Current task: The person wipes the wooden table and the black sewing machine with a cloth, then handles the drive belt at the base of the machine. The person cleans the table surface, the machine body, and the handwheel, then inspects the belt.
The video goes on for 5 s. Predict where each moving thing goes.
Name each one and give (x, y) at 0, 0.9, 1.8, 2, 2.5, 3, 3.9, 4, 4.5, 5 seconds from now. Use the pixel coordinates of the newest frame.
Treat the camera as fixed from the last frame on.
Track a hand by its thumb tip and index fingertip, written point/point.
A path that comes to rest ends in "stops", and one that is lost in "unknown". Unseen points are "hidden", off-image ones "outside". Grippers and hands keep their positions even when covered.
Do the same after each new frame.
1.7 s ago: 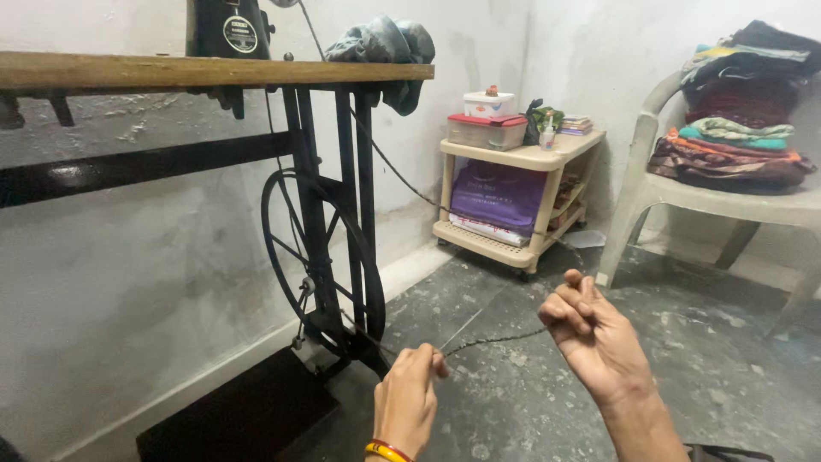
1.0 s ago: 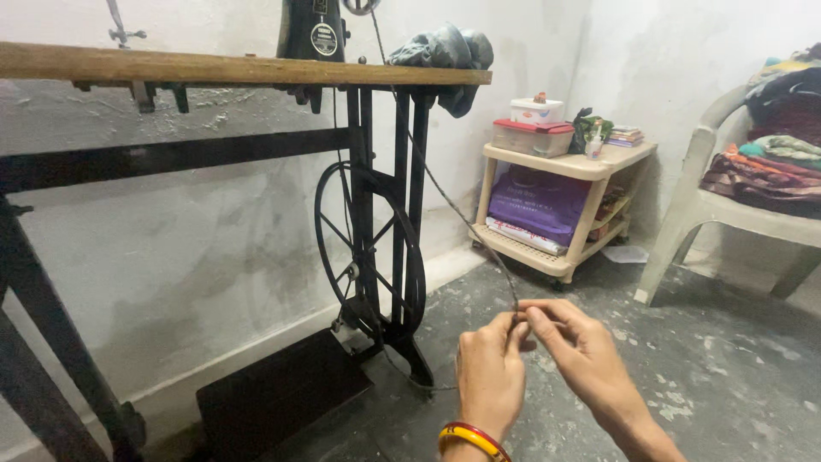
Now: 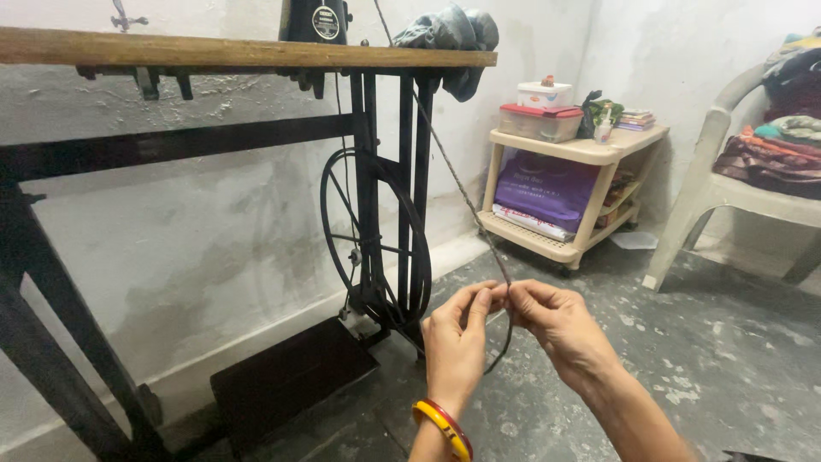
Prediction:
dark cord drive belt: (477, 221) (462, 247) (472, 255) (479, 258) (471, 257) (475, 259) (479, 264) (480, 263) (463, 261) (456, 266)
left hand: (485, 290)/(492, 283) (497, 301)/(501, 293) (506, 314)/(506, 306) (504, 319)/(503, 301) (496, 321)/(498, 310) (495, 322)/(498, 310) (503, 323)/(503, 311) (506, 327)/(503, 315) (475, 300)/(469, 293) (452, 295)/(456, 297)
right hand: (515, 291)/(497, 295) (513, 321)/(513, 312) (516, 313)/(511, 319) (543, 290)/(533, 302) (574, 306)/(573, 307) (494, 285)/(498, 292) (515, 297)/(509, 269) (508, 285)/(493, 282) (486, 317)/(482, 315) (484, 324)/(483, 323)

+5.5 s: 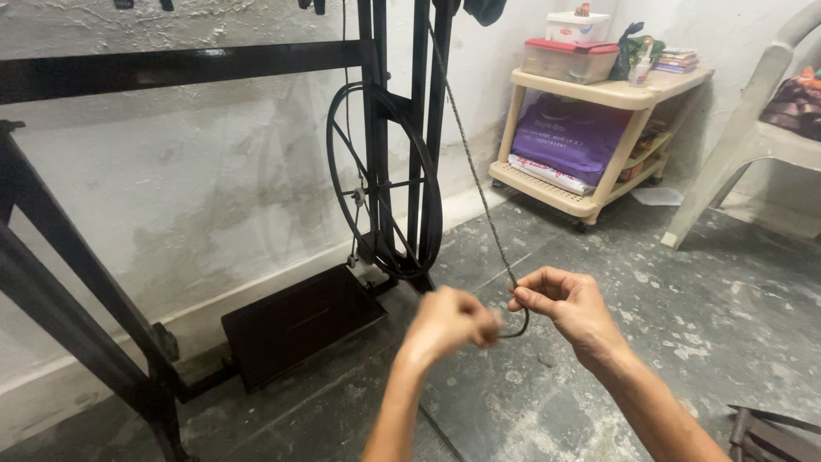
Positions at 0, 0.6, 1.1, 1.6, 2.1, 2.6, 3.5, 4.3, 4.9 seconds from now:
dark cord drive belt: (489, 218) (483, 220) (493, 220) (488, 223) (477, 235) (475, 242) (483, 225) (469, 222) (465, 239)
left hand: (496, 313)/(489, 321) (493, 275)/(491, 276) (457, 280)/(469, 291) (502, 282)/(497, 282) (497, 302)/(492, 299) (480, 277)/(480, 275) (507, 293)/(504, 288) (482, 264)/(479, 260) (471, 264)/(472, 263)
right hand: (520, 293)/(516, 290) (508, 297)/(504, 299) (528, 272)/(518, 274) (515, 294)/(506, 296) (495, 378)/(496, 379) (496, 368)/(502, 364) (498, 332)/(499, 328) (470, 293)/(488, 283) (481, 353)/(486, 346)

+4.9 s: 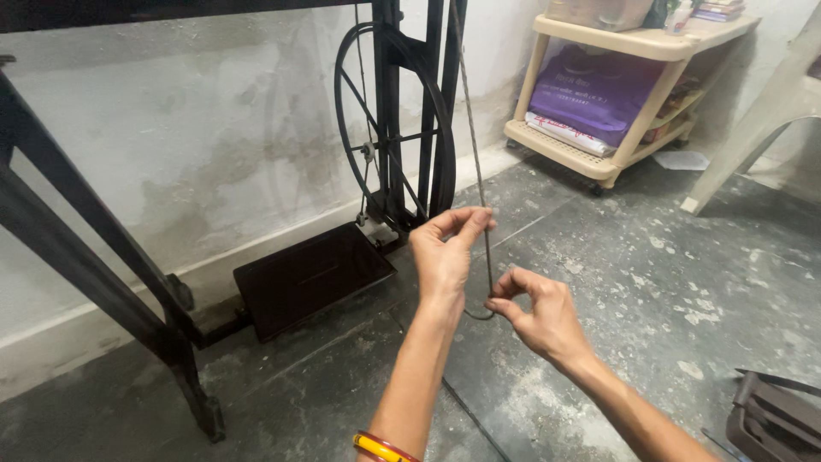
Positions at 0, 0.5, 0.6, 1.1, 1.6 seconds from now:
dark cord drive belt: (481, 186) (497, 200) (500, 206) (506, 206) (510, 211)
left hand: (487, 212)/(487, 210) (503, 237)/(504, 235) (484, 228)/(488, 229) (506, 233)/(503, 229) (480, 226)/(483, 234)
right hand: (491, 304)/(497, 296) (509, 272)/(512, 269) (512, 275)/(515, 274) (514, 275)/(512, 273) (519, 274)/(515, 272)

